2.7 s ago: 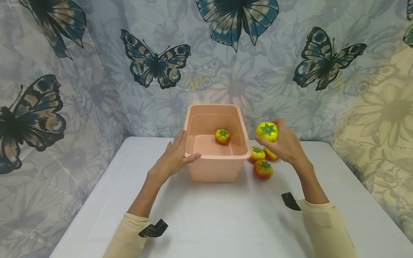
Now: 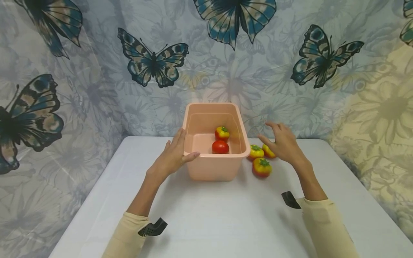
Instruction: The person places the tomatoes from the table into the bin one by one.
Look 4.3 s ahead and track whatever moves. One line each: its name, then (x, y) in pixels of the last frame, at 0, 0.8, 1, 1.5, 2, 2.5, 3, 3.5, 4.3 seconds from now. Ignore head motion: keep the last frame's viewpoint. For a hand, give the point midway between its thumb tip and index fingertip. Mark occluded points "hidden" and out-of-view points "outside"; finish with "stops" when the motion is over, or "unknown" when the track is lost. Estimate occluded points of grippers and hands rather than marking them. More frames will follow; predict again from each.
red and yellow tomato: (269, 151) (269, 151) (272, 150) (277, 149) (279, 141) (265, 133) (249, 127) (240, 130) hidden
right hand: (269, 131) (281, 147) (280, 150) (283, 149) (281, 141) (267, 131) (253, 123) (244, 125) (216, 140)

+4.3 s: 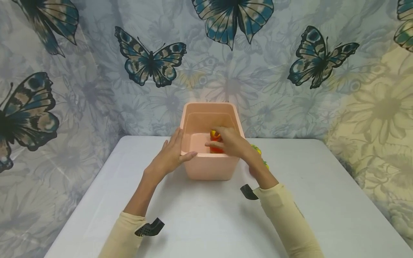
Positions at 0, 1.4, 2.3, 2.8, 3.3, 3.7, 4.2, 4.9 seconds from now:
red and yellow tomato: (261, 168) (261, 168) (257, 167) (261, 158) (257, 136) (243, 129) (222, 121) (193, 139)
right hand: (214, 140) (267, 154) (266, 172) (267, 160) (264, 134) (249, 125) (226, 120) (214, 121)

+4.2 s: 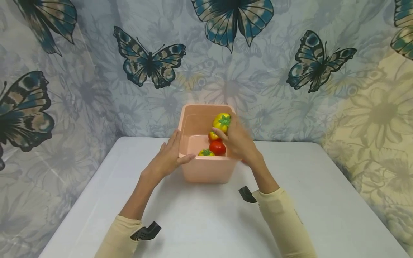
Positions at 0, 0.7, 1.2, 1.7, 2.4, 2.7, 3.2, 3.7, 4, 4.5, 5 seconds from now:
red and yellow tomato: (223, 123) (195, 142) stops
red and yellow tomato: (251, 156) (251, 156) (251, 156) (251, 156) (251, 156) (251, 156) (250, 156) (257, 149) (261, 136) (248, 120) (216, 125)
right hand: (225, 122) (213, 123) (247, 112) (260, 119) (261, 136) (258, 148) (256, 154) (268, 145) (269, 132) (256, 119) (220, 123)

